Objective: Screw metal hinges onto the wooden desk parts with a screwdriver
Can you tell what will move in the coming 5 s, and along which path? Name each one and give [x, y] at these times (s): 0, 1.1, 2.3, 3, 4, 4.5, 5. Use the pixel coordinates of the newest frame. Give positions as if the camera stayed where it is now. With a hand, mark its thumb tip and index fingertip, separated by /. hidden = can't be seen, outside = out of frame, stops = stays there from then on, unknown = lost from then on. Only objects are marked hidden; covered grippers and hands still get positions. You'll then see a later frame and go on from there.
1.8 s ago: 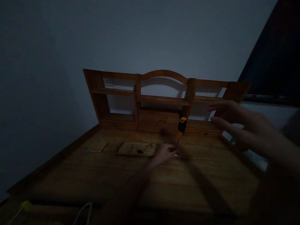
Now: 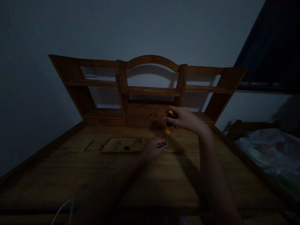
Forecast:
right hand: [164, 119]/[166, 116] [166, 112]/[165, 113] [165, 115]/[166, 111] [164, 114]/[167, 108] [162, 117]/[168, 114] [161, 116]/[168, 114] [164, 116]/[168, 115]

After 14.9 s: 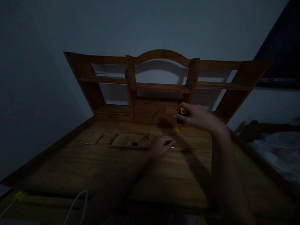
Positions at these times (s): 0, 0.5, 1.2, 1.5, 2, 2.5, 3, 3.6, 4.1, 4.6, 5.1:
right hand: [176, 116]/[178, 113] [175, 115]/[175, 110] [174, 113]/[177, 112] [176, 115]/[174, 108] [174, 113]/[178, 111] [175, 113]/[176, 110] [178, 114]/[174, 110] [172, 112]/[178, 113] [176, 116]/[172, 110] [172, 113]/[175, 110] [177, 116]/[176, 111]

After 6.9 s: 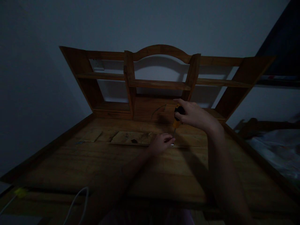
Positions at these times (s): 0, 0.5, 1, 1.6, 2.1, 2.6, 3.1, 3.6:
right hand: [176, 112]/[174, 102] [174, 110]/[175, 107] [172, 111]/[177, 107] [174, 112]/[176, 105] [175, 110]/[178, 106] [175, 110]/[178, 108] [176, 110]/[174, 104] [181, 112]/[177, 107]

